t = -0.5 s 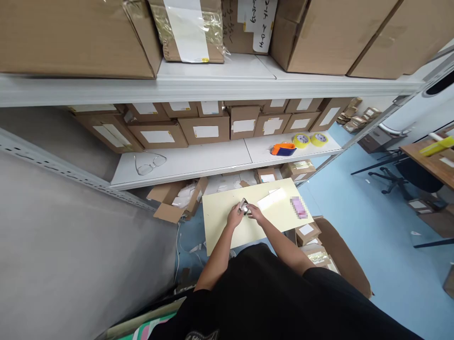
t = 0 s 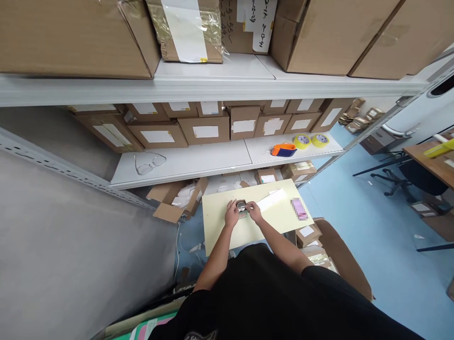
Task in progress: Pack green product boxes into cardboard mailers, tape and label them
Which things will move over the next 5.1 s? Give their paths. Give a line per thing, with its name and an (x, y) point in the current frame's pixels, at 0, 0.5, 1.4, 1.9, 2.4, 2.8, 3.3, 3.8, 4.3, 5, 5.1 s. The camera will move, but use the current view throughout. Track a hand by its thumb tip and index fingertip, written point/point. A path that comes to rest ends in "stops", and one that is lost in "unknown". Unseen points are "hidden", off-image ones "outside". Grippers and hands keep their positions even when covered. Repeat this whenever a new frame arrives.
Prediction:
green product box: (241, 208) (243, 207) (241, 211) (242, 212) (250, 213) stops
white bottle with metal lid: (241, 206) (243, 205) (246, 202) (255, 195) (264, 194) (275, 193) (278, 193) (280, 193) (279, 193) (277, 197) (275, 197)
left hand: (239, 208)/(234, 199) (243, 215)/(238, 202) (243, 215)/(239, 204) (244, 217)/(233, 197) (270, 190)/(259, 180) (275, 182)/(253, 170) (280, 182)/(256, 169) (285, 183)/(259, 165) (284, 183)/(261, 166) (281, 189)/(264, 172) (278, 189)/(262, 173)
right hand: (246, 205)/(246, 203) (243, 211)/(242, 204) (246, 200)/(250, 193) (256, 185)/(259, 183) (266, 182)/(266, 182) (284, 207)/(275, 184) (284, 207)/(277, 184) (286, 211)/(284, 180) (286, 209)/(282, 180) (281, 212)/(281, 183) (279, 211)/(279, 184)

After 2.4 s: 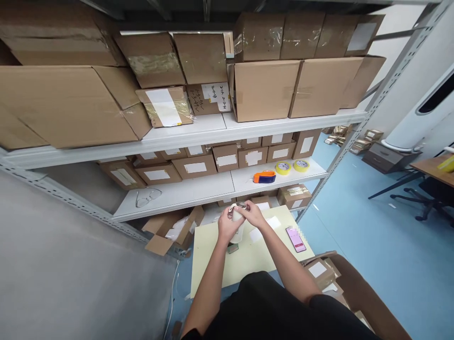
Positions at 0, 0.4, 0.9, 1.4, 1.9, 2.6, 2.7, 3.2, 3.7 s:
white bottle with metal lid: (238, 220) (247, 219) (250, 218) (250, 218) (250, 218) (249, 222) (248, 222) (238, 228) (228, 232)
left hand: (243, 216)/(234, 206) (244, 207)/(228, 197) (248, 207)/(229, 196) (251, 208)/(231, 193) (250, 208)/(234, 193) (250, 214)/(237, 199) (248, 213)/(235, 199) (237, 219)/(227, 212) (229, 229)/(219, 221)
right hand: (237, 208)/(240, 207) (253, 232)/(250, 209) (253, 232)/(251, 209) (254, 236)/(257, 205) (254, 234)/(256, 205) (252, 238)/(256, 209) (251, 237)/(256, 209) (242, 243)/(245, 216) (235, 249)/(234, 228)

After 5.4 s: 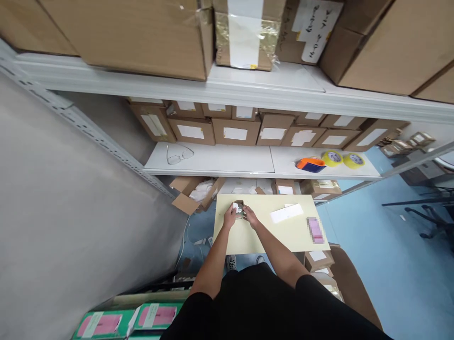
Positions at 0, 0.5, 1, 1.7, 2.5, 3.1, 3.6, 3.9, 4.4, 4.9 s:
green product box: (240, 211) (225, 206) (229, 207) stops
white bottle with metal lid: (240, 208) (225, 203) hidden hidden hidden hidden hidden hidden hidden hidden
orange and blue tape dispenser: (311, 164) (311, 164) (311, 164) (306, 161) (307, 193) (298, 229) (298, 235) (305, 240) stops
left hand: (238, 206)/(235, 203) (223, 203)/(217, 197) (273, 190)/(268, 180) (290, 188)/(283, 179) (271, 195)/(266, 186) (269, 215)/(265, 206) (279, 220)/(273, 211) (281, 224)/(274, 216) (256, 260)/(245, 250) outside
right hand: (243, 206)/(241, 205) (234, 202)/(235, 201) (295, 201)/(294, 196) (310, 170)/(309, 159) (313, 203)/(310, 201) (302, 236)/(303, 237) (304, 238)/(305, 236) (308, 223)/(306, 215) (284, 230)/(278, 218) (229, 328)/(218, 307)

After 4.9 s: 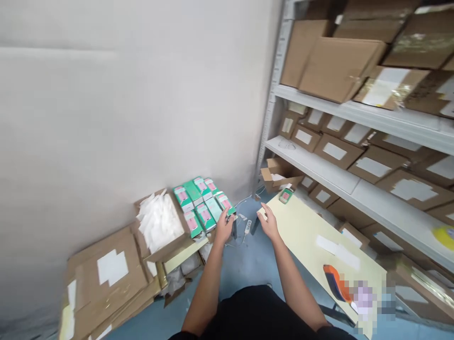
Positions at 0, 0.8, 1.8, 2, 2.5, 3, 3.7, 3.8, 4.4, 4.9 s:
cardboard mailer with white labels: (108, 274) (108, 274) (103, 295) (96, 298) (92, 274) (124, 242) (255, 222) (274, 225) (304, 213) (303, 214)
left hand: (233, 215)/(231, 206) (79, 290)/(73, 286) (70, 328)/(71, 323) (58, 330)/(64, 321) (29, 323)/(55, 296) (70, 289)/(88, 255) (220, 238)/(226, 210) (240, 233)/(249, 208) (276, 205)/(286, 193) (287, 209)/(292, 198)
right hand: (259, 213)/(259, 203) (115, 246)/(115, 234) (128, 294)/(125, 282) (118, 296)/(119, 280) (113, 279)/(124, 263) (155, 253)/(163, 232) (279, 259)/(282, 231) (297, 264)/(302, 238) (314, 248)/(326, 234) (311, 242)/(317, 236)

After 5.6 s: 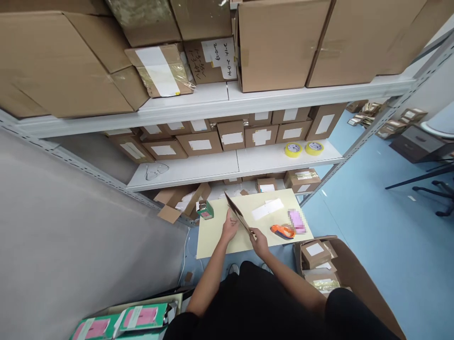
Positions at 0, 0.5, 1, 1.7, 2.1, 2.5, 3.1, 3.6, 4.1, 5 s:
cardboard mailer with white labels: (239, 215) (245, 216) (234, 221) (232, 220) (233, 221) (231, 224) (230, 225) (234, 221) (232, 229) (238, 235)
left hand: (238, 221)/(228, 209) (233, 201)/(227, 189) (222, 214)/(221, 203) (227, 219)/(224, 211) (227, 219)/(224, 213) (220, 219)/(222, 215) (220, 218)/(223, 216) (224, 220)/(218, 212) (223, 223)/(219, 216) (233, 227)/(227, 220)
right hand: (250, 236)/(247, 228) (261, 231)/(260, 224) (249, 224)/(254, 214) (248, 232)/(247, 217) (249, 234)/(247, 221) (245, 232)/(247, 223) (246, 226)/(251, 221) (247, 225)/(251, 217) (245, 233)/(249, 222) (251, 239)/(257, 229)

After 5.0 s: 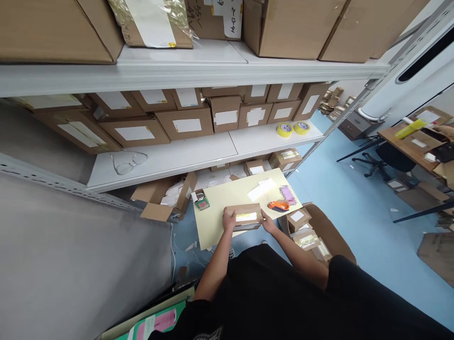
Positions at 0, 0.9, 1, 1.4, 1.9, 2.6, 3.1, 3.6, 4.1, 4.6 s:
orange and blue tape dispenser: (279, 206) (279, 206) (279, 206) (273, 205) (271, 207) (271, 200) (249, 207) (251, 205) (250, 207) (253, 202)
left hand: (236, 211)/(227, 206) (228, 209)/(218, 204) (228, 209)/(219, 204) (230, 213)/(222, 209) (235, 207)/(226, 204) (233, 209)/(224, 205) unknown
right hand: (257, 218)/(258, 209) (264, 206)/(264, 195) (273, 201)/(273, 192) (282, 206)/(278, 201) (278, 210)/(276, 205) (277, 203)/(278, 197) (251, 212)/(252, 206) (254, 211)/(253, 206) (255, 213)/(253, 207) (260, 207)/(259, 203)

